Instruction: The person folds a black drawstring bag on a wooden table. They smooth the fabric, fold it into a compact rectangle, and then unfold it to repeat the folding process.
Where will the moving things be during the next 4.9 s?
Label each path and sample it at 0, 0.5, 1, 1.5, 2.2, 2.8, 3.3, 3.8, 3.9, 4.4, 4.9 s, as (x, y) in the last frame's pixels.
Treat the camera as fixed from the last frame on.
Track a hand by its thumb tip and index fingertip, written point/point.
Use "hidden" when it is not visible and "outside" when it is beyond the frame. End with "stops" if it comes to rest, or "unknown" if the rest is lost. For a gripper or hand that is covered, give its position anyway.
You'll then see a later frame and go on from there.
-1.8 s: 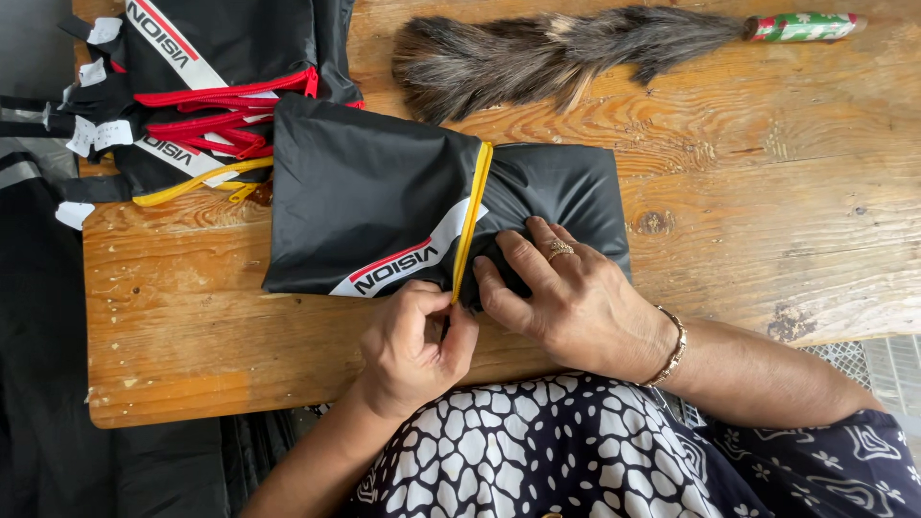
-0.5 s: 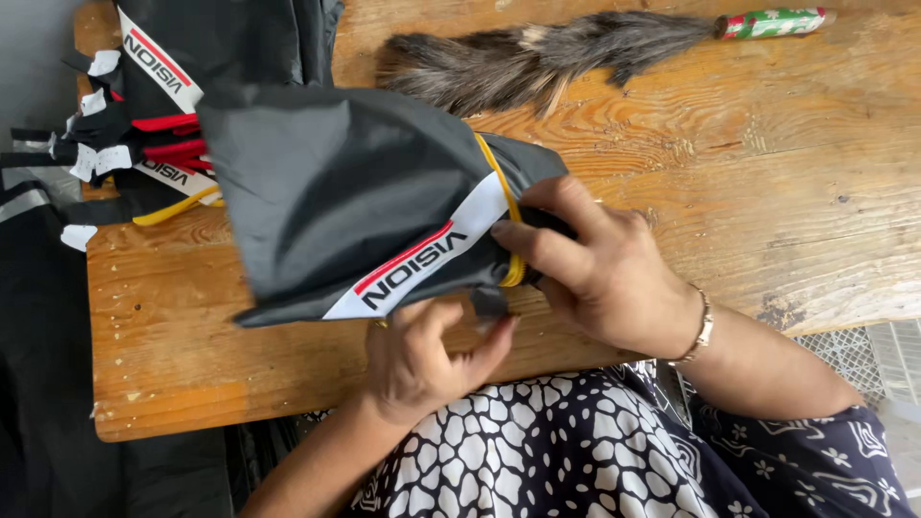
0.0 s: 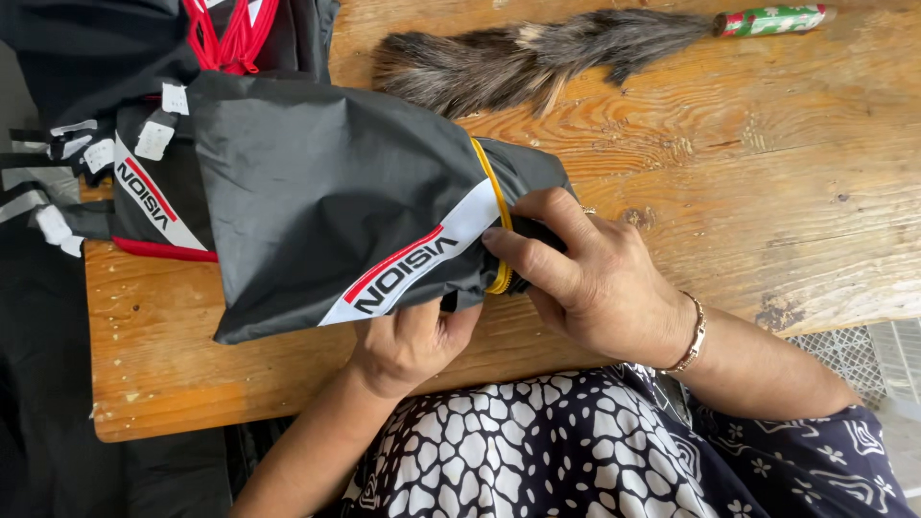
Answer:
black VISION pouch with yellow zipper: (353, 201) (384, 197) (430, 138) (463, 119) (508, 125) (499, 136) (504, 142) (491, 154) (487, 156) (462, 159) (501, 130)
folded black fabric with yellow panel: (530, 194) (536, 193) (561, 253) (535, 273) (532, 289) (522, 319) (518, 320) (515, 336) (514, 340) (537, 328) (531, 287)
left hand: (475, 271)/(443, 242) (487, 290)/(467, 249) (542, 337)/(478, 268) (555, 322)/(528, 303) (499, 253)/(483, 191) (462, 255)/(470, 198) (475, 258)/(470, 234) (484, 280)/(488, 240) (498, 292)/(495, 256) (476, 279)/(471, 271) (488, 264)/(424, 211)
right hand: (543, 263)/(495, 234) (548, 264)/(506, 224) (542, 286)/(552, 233) (513, 291)/(543, 222) (516, 223)/(516, 179) (502, 228)/(512, 214) (504, 301)/(517, 227) (523, 306)/(548, 240) (513, 311)/(538, 248) (504, 261)/(523, 235) (540, 209)/(540, 133)

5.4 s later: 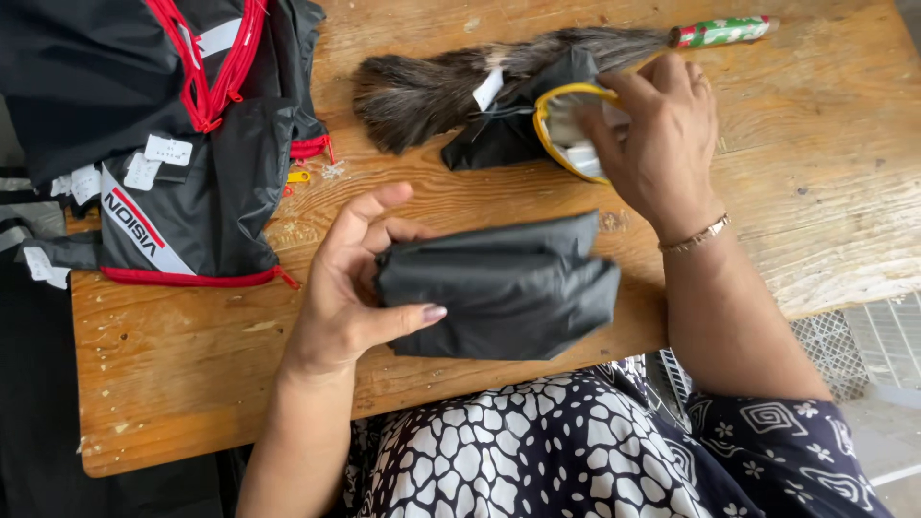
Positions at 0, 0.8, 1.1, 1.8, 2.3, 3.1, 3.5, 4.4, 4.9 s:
black VISION pouch with yellow zipper: (530, 122) (665, 143) stops
folded black fabric with yellow panel: (497, 288) (488, 221) (498, 216) (499, 219) (487, 219) (476, 229) (483, 227) (555, 181) (499, 213)
left hand: (435, 318)/(404, 194) (370, 256)/(384, 207) (331, 243)/(347, 208) (522, 321)/(421, 169) (457, 277)/(459, 221) (392, 311)/(400, 270) (412, 309)/(421, 268) (431, 307)/(462, 253) (390, 245)/(394, 203)
right hand: (584, 110)/(601, 79) (587, 164)/(573, 167) (634, 141)/(636, 115) (579, 264)/(546, 196) (540, 294)/(535, 218) (579, 266)/(548, 217) (542, 311)/(496, 234) (739, 107)/(752, 79) (587, 261)/(535, 200)

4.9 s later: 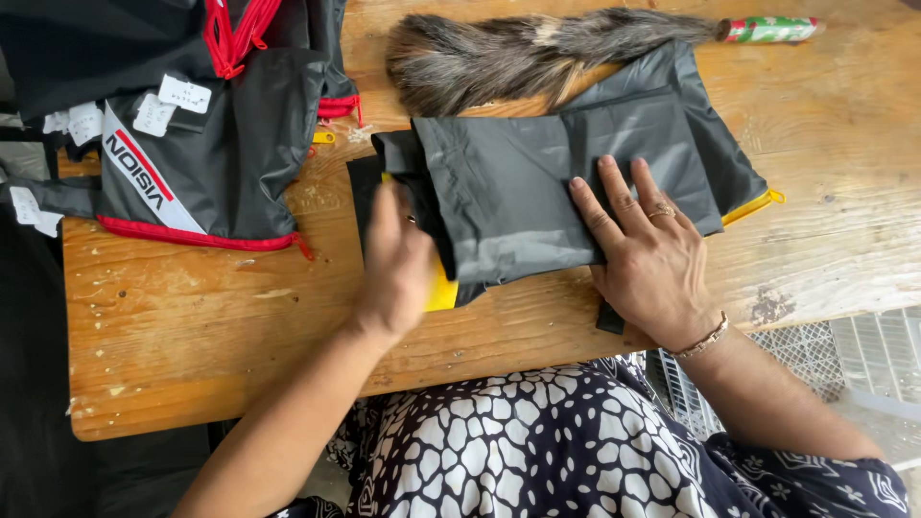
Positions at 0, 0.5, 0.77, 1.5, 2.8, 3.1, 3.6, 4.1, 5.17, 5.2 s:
folded black fabric with yellow panel: (540, 194) (541, 187) (540, 190) (541, 201) (584, 224) (586, 239) (580, 236) (568, 239) (576, 195) (576, 194)
left hand: (430, 219)/(432, 175) (408, 246)/(385, 153) (445, 292)/(414, 213) (375, 215)/(344, 190) (435, 296)/(481, 256) (496, 356)/(461, 234) (508, 365)/(514, 307) (497, 415)/(539, 311) (533, 222)/(525, 185) (532, 219)/(525, 183)
right hand: (617, 251)/(574, 184) (615, 236)/(583, 169) (632, 216)/(612, 157) (578, 267)/(554, 207) (543, 344)/(550, 284) (584, 360)/(574, 298) (596, 366)/(585, 297) (614, 358)/(607, 298) (620, 279)/(638, 238) (618, 278)/(647, 228)

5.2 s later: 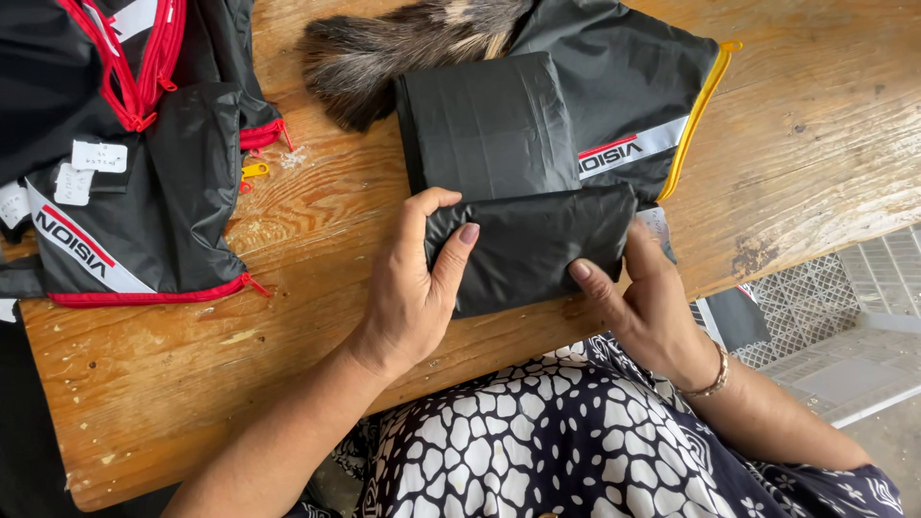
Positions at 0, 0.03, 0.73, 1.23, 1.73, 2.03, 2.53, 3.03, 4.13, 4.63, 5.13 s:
folded black fabric with yellow panel: (511, 187) (511, 186) (507, 197) (509, 201) (512, 191) (510, 200) (500, 205) (478, 205) (474, 179) (472, 189) (465, 184)
feather duster with green handle: (468, 29) (468, 29) (468, 29) (468, 29) (468, 29) (468, 29) (468, 29) (468, 29) (485, 9) (409, 17) (409, 17)
left hand: (467, 227)/(454, 187) (465, 224)/(454, 186) (467, 214)/(462, 189) (481, 220)/(457, 195) (560, 291)/(550, 212) (560, 294)/(560, 217) (551, 310)/(553, 237) (539, 316)/(517, 249) (515, 291)/(441, 199) (400, 266)/(396, 295) (319, 276)/(328, 275)
right hand: (575, 264)/(589, 218) (572, 264)/(595, 206) (538, 244)/(541, 176) (528, 260)/(536, 187) (581, 217)/(547, 151) (520, 116)/(529, 75) (484, 136)/(522, 93) (454, 126)/(519, 73) (533, 174)/(552, 90) (532, 62)/(549, 1) (554, 59)/(583, 45)

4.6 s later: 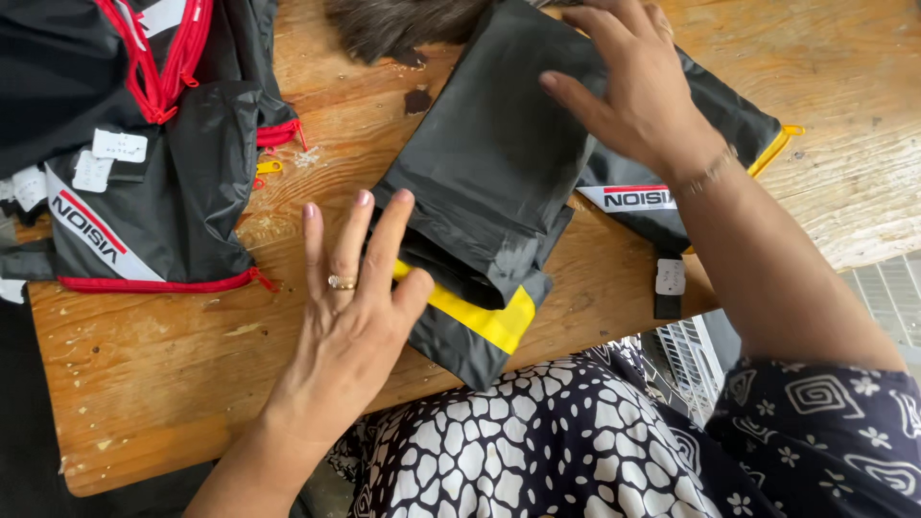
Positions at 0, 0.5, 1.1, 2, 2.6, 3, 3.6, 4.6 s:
folded black fabric with yellow panel: (482, 194) (475, 190) (515, 197) (531, 182) (565, 185) (513, 198) (509, 198) (522, 189)
left hand: (409, 264)/(404, 292) (327, 271)/(336, 270) (514, 357)/(416, 222) (411, 265)/(425, 219) (366, 234)/(357, 222) (315, 263)/(257, 243) (334, 271)/(348, 240) (419, 279)/(395, 240)
right hand: (546, 76)/(566, 19) (567, 73)/(595, 62) (568, 256)/(568, 141) (655, 156)/(654, 104) (799, 111)/(793, 97) (865, 51)/(867, 10) (674, 173)/(626, 96) (639, 203)/(598, 112)

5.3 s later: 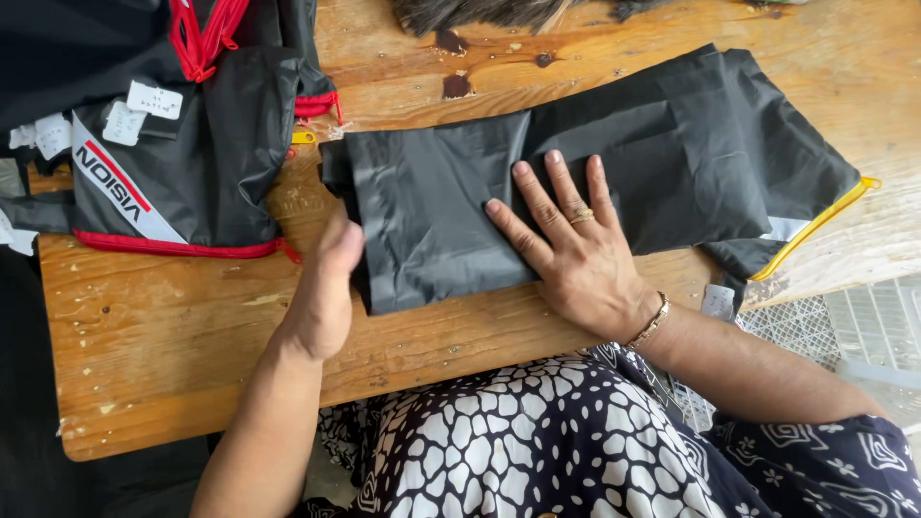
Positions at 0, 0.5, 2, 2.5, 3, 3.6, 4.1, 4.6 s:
folded black fabric with yellow panel: (540, 187) (546, 183) (559, 186) (545, 189) (534, 201) (519, 207) (523, 211) (567, 180)
left hand: (356, 223)/(393, 171) (382, 206)/(327, 157) (385, 220)/(413, 173) (372, 220)/(372, 157) (369, 232)/(379, 164) (340, 202)/(274, 157) (423, 226)/(411, 205) (391, 253)/(368, 214)
right hand: (552, 235)/(491, 201) (530, 255)/(485, 207) (594, 243)/(627, 236) (594, 249)/(638, 260) (734, 209)/(712, 170) (587, 210)/(616, 116) (634, 174)/(697, 74) (771, 150)/(836, 128)

